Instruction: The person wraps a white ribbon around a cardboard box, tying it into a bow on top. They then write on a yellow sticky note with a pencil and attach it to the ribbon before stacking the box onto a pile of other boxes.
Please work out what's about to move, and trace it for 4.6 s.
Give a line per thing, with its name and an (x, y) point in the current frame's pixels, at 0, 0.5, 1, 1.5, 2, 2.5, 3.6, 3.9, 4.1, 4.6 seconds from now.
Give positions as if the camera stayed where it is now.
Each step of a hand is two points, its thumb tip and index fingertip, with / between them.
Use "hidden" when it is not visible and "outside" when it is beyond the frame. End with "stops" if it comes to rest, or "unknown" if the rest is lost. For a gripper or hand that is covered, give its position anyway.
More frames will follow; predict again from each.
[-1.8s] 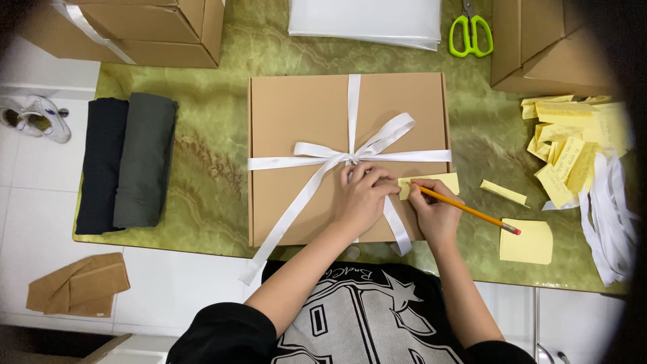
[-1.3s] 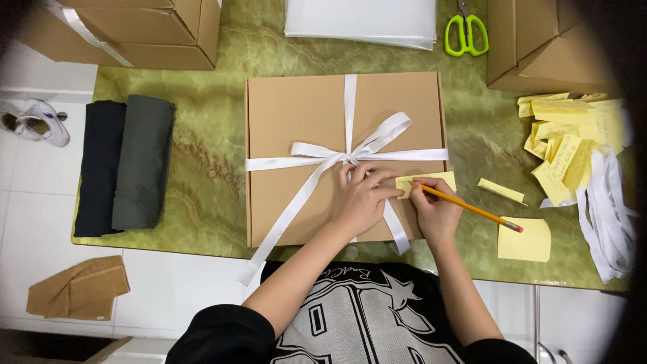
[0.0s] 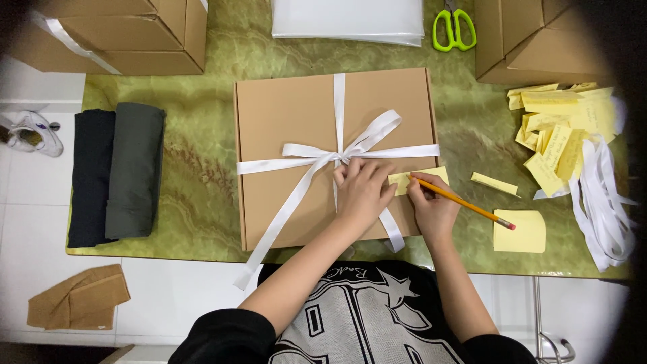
yellow sticky note strip: (419, 180) (420, 180) (400, 177) stops
orange pencil: (462, 202) (474, 206) (449, 198) (447, 192) (450, 194) (452, 192) (456, 191) (456, 192) (454, 193) (462, 189)
left hand: (392, 187)/(393, 171) (397, 186)/(395, 175) (378, 186)/(378, 172) stops
right hand: (413, 182)/(412, 176) (424, 176)/(423, 171) (397, 180)/(396, 176) (396, 180)/(394, 175) (400, 179)/(397, 174) (402, 177)/(400, 174) (407, 177)/(404, 174) stops

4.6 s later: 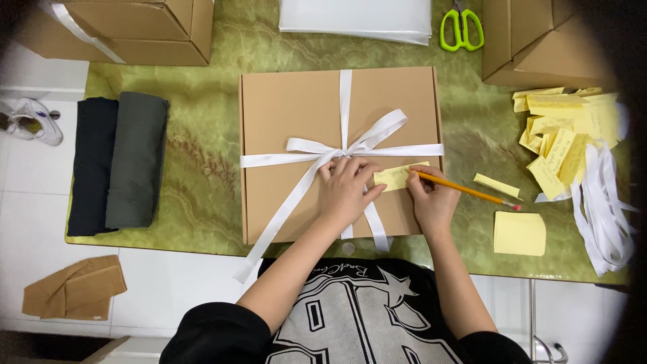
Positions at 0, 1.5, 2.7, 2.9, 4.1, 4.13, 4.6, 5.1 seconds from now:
orange pencil: (465, 190) (468, 193) (473, 190) (468, 194) (443, 192) (444, 191) (460, 198) (446, 199)
right hand: (414, 174)/(411, 171) (420, 173)/(418, 168) (427, 173)/(424, 170) (424, 172)/(422, 167) (388, 184)/(387, 180) (389, 183)/(387, 180) (405, 180)/(403, 173) (395, 185)/(392, 179)

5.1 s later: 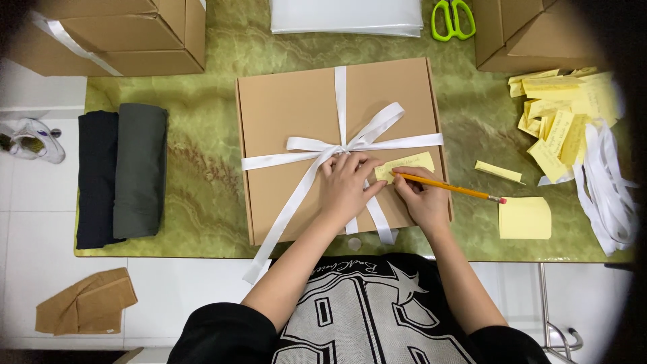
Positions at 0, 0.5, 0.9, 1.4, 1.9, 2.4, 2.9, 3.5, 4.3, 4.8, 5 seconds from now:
orange pencil: (449, 187) (453, 184) (455, 183) (457, 183) (459, 180) (466, 179) (476, 183) (469, 178) (456, 172) (457, 174) (457, 177)
left hand: (382, 183)/(381, 164) (382, 184)/(380, 164) (382, 183)/(380, 164) (382, 183)/(380, 164) (382, 183)/(381, 163) (383, 183)/(381, 163) (379, 172)/(383, 165) (369, 173)/(382, 165) stops
right hand: (397, 177)/(394, 171) (399, 177)/(396, 173) (402, 175)/(398, 172) (404, 175)/(401, 172) (407, 175)/(404, 172) (411, 173)/(408, 169) (417, 170)/(416, 164) (408, 168)/(406, 160) stops

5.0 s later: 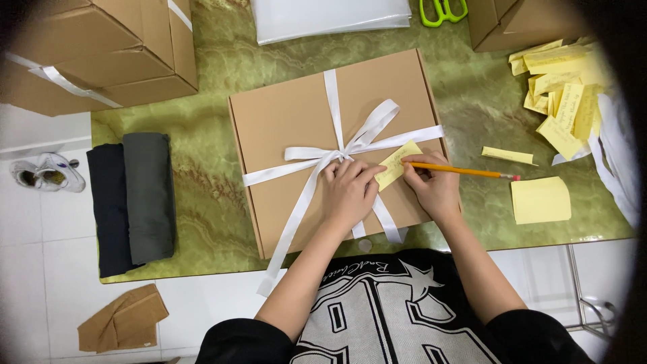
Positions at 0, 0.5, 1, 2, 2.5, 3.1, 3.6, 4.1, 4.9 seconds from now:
yellow sticky note strip: (396, 166) (396, 164) (395, 164) (399, 164) (399, 166) (387, 135) (380, 80) (352, 126) (348, 133)
orange pencil: (462, 170) (466, 165) (466, 166) (518, 154) (491, 140) (496, 135) stops
left hand: (371, 178)/(383, 170) (372, 179)/(383, 171) (372, 179)/(384, 169) (374, 179)/(384, 170) (376, 175)/(385, 164) (353, 136)/(360, 110) (315, 119)/(319, 111) (319, 124)/(315, 116) (329, 149)/(319, 120)
right hand: (407, 167)/(404, 160) (410, 164)/(407, 159) (411, 162)/(409, 157) (457, 145)/(450, 145) (464, 162)/(467, 173) (425, 114)/(418, 108) (403, 73)/(407, 67) (374, 114)/(372, 108) (362, 136)/(378, 104)

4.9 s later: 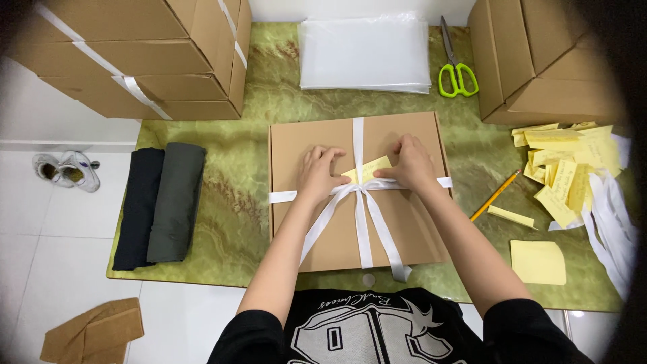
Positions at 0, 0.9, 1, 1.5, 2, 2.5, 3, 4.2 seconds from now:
brown cardboard box: (360, 190) (362, 190) (363, 192) (355, 203) (357, 256) (333, 275) outside outside
yellow sticky note strip: (367, 171) (369, 169) (371, 173) (364, 182) (364, 228) (328, 225) hidden outside
white ribbon tied in a bow: (359, 187) (359, 187) (360, 188) (354, 197) (353, 240) (306, 260) hidden outside
left hand: (348, 183)/(343, 156) (302, 221)/(252, 198) (305, 227)/(255, 207) (289, 235)/(274, 230) (278, 301)/(270, 282) (151, 363)/(157, 304) outside outside
right hand: (379, 176)/(396, 151) (452, 219)/(455, 220) (454, 222)/(453, 224) (454, 258)/(453, 253) (449, 300)/(446, 302) (505, 313)/(502, 258) (303, 156)/(310, 126) outside

